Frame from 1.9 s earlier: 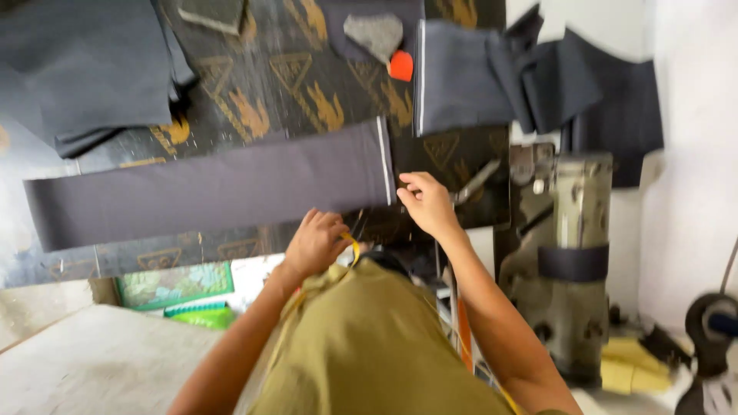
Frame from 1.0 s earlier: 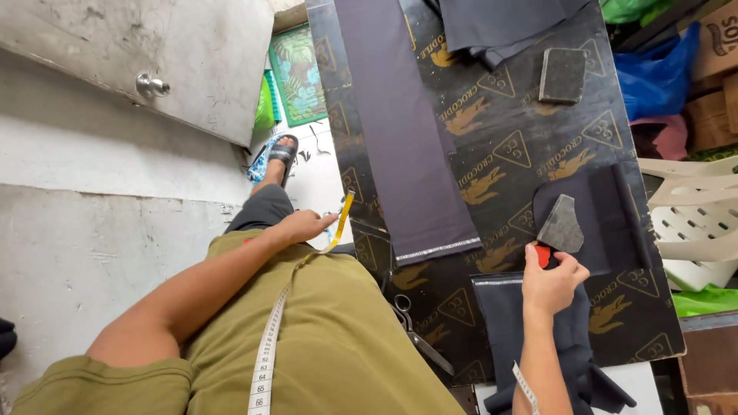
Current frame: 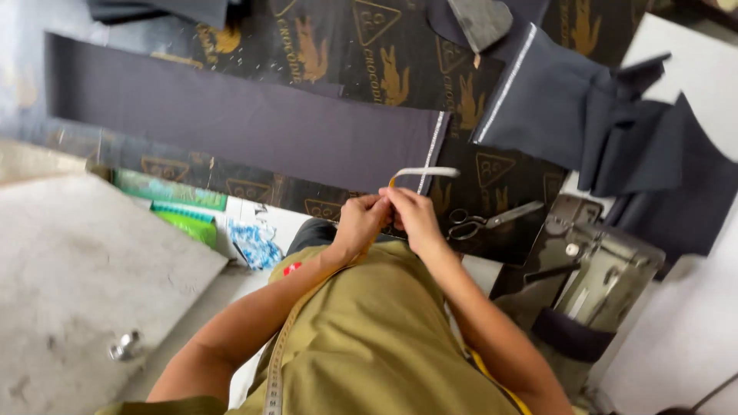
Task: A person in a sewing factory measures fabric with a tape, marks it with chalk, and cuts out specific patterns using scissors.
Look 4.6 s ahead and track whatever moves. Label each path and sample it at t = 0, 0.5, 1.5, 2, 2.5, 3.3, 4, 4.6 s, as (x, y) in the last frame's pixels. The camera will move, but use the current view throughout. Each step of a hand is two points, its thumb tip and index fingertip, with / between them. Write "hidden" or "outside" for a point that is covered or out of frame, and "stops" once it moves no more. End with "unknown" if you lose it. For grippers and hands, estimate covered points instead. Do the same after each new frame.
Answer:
red tailor's chalk: hidden hidden (405, 251) (439, 202) (410, 158) (411, 173) (395, 172) (338, 155)
yellow and white measuring tape: (398, 176) (381, 229) (383, 236) (385, 234) (384, 229) (382, 234) (285, 211) (278, 212)
left hand: (388, 198)/(391, 200) (390, 193)/(393, 178) (396, 205)/(402, 184) (398, 206)/(402, 184) (398, 204)/(399, 183) (396, 206)/(399, 183) (300, 186)/(303, 159) (294, 188)/(300, 162)
right hand: (389, 185)/(382, 191) (380, 222)/(381, 228) (398, 241)/(401, 232) (434, 204)/(434, 194) (405, 166)/(406, 156) (411, 180)/(410, 172) (402, 178)/(403, 170) (349, 163)/(351, 155)

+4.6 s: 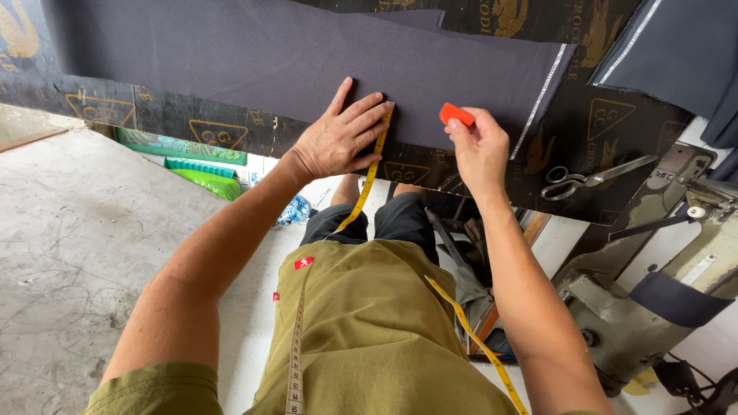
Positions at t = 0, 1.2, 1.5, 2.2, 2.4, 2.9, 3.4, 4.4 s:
red tailor's chalk: (457, 115) (440, 123) (462, 122) (341, 101) (319, 88) (279, 60) (251, 64) (238, 66)
yellow and white measuring tape: (368, 184) (374, 190) (319, 185) (233, 163) (230, 164) (228, 160) (229, 162) (129, 148)
left hand: (386, 155)/(393, 123) (387, 157)/(390, 125) (323, 136)/(320, 101) (252, 126)/(258, 91) (250, 126)/(257, 90) (248, 123)/(255, 88) (250, 124)/(254, 91) (143, 101)/(140, 60)
right hand: (452, 121)/(454, 111) (443, 120)/(446, 116) (459, 120)/(458, 114) (338, 104)/(338, 96) (316, 93)/(316, 83) (275, 64)/(274, 54) (268, 75)/(273, 81) (237, 71)/(236, 70)

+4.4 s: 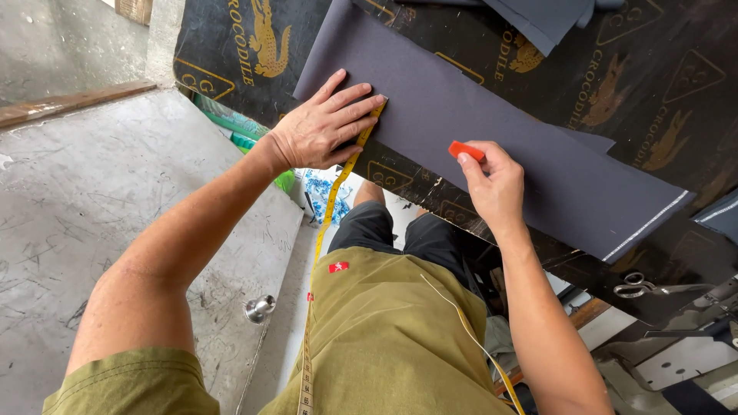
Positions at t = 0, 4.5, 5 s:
red tailor's chalk: (466, 151) hidden (556, 321)
yellow and white measuring tape: (338, 184) (665, 283) (568, 275)
left hand: (364, 149)/(378, 118) (716, 217)/(709, 217) (606, 254)/(594, 252)
right hand: (465, 156)/(459, 152) (631, 406)/(627, 404) (554, 318)/(560, 308)

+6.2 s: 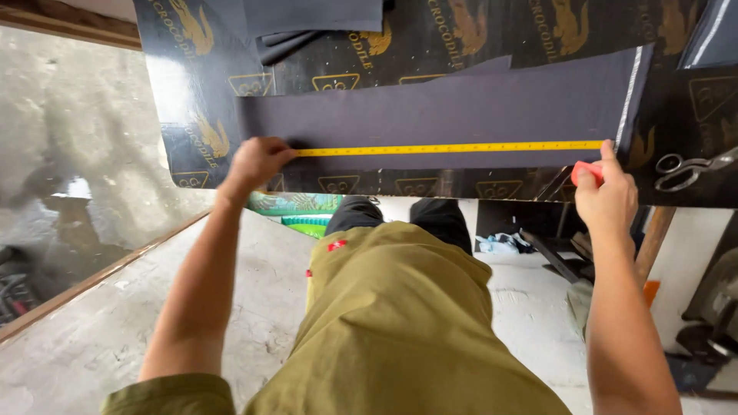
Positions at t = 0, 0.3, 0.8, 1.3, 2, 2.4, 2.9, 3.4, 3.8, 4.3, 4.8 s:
red tailor's chalk: (586, 173) (578, 171) (395, 151) (409, 150) (376, 150) (355, 151) (337, 151) (318, 149) (311, 142) (342, 205) outside
yellow and white measuring tape: (444, 148) (437, 147) (401, 146) (406, 145) (385, 145) (429, 144) (429, 145) (417, 125) (437, 128) (427, 127) (513, 238)
left hand: (298, 152)/(292, 158) (268, 150)/(261, 158) (273, 151)/(265, 154) (269, 151)/(262, 154) (270, 149)/(262, 154) (268, 149)/(262, 154) (269, 149)/(261, 155) (275, 121)/(269, 131) (322, 119)/(310, 120) (337, 184)/(337, 186) (432, 221)/(436, 219)
right hand: (588, 174)/(607, 144) (581, 170)/(586, 158) (394, 151)/(400, 145) (405, 149)/(409, 147) (369, 153)/(376, 149) (349, 154)/(356, 150) (330, 155)/(337, 151) (314, 153)/(320, 154) (303, 143)/(316, 152) (335, 205)/(337, 199) outside

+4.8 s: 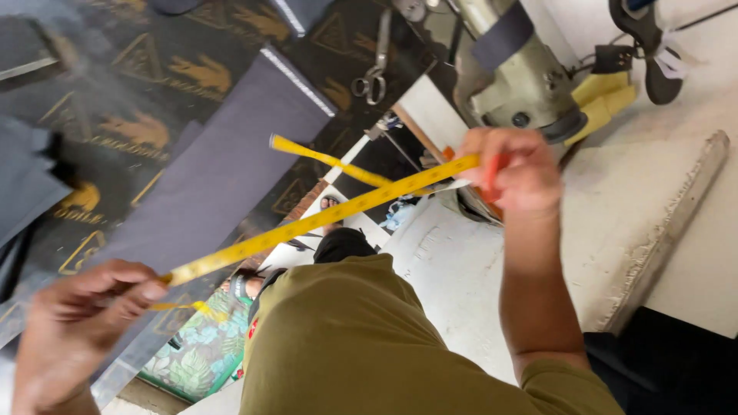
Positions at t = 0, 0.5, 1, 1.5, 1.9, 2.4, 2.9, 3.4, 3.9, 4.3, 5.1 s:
red tailor's chalk: (494, 176) (518, 144) (546, 171) (484, 224) (450, 169) (448, 196) (360, 130) (294, 105) (290, 94) (274, 89) (212, 185)
yellow and white measuring tape: (323, 217) (452, 129) (475, 137) (474, 192) (463, 175) (463, 175) hidden hidden hidden hidden hidden
black straight ruler: hidden hidden hidden hidden (448, 62) (443, 116) (274, 145) (240, 192) (257, 166) stops
left hand: (169, 281)/(168, 278) (434, 105)/(437, 113) (456, 81)/(459, 91) (471, 115)/(471, 123) (455, 108)/(456, 94) (382, 153)/(383, 141) (160, 275)/(133, 285) (254, 181)/(225, 210) (283, 134)/(246, 175) (287, 131)/(246, 174) (295, 130)/(247, 177)
right hand: (480, 186)/(483, 189) (520, 143)/(514, 153) (552, 169)/(548, 174) (490, 221)/(487, 222) (457, 164)/(446, 161) (448, 186)/(448, 192) (359, 133)/(364, 133) (292, 108)/(302, 106) (284, 94)/(290, 99) (271, 87)/(275, 89) (216, 181)/(218, 184)

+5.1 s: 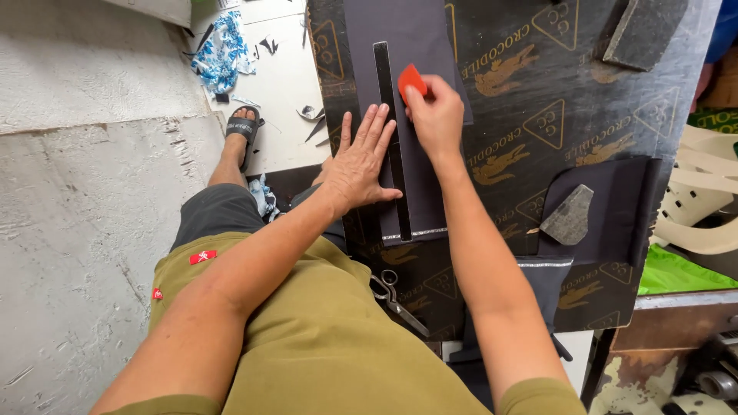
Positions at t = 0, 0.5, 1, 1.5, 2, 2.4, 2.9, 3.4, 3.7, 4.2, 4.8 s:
red tailor's chalk: (412, 83) (406, 101) (425, 241) (433, 208) (438, 153) (406, 86) (400, 86) (399, 87) (391, 23) outside (424, 213)
black straight ruler: (394, 141) (391, 137) (395, 128) (380, 22) outside outside outside outside outside outside outside
left hand: (399, 197)/(393, 119) (398, 196)/(391, 116) (401, 192)/(393, 112) (389, 91)/outside (382, 50)/outside (383, 47)/outside (379, 46)/outside (377, 43)/outside (375, 42)/outside (377, 37)/outside (357, 3)/outside
right hand: (412, 91)/(408, 90) (405, 105)/(412, 119) (427, 246)/(432, 255) (431, 212)/(430, 215) (436, 161)/(434, 158) (406, 90)/(405, 95) (395, 91)/(401, 91) (395, 90)/(398, 94) (387, 24)/(390, 31) outside (423, 211)/(429, 215)

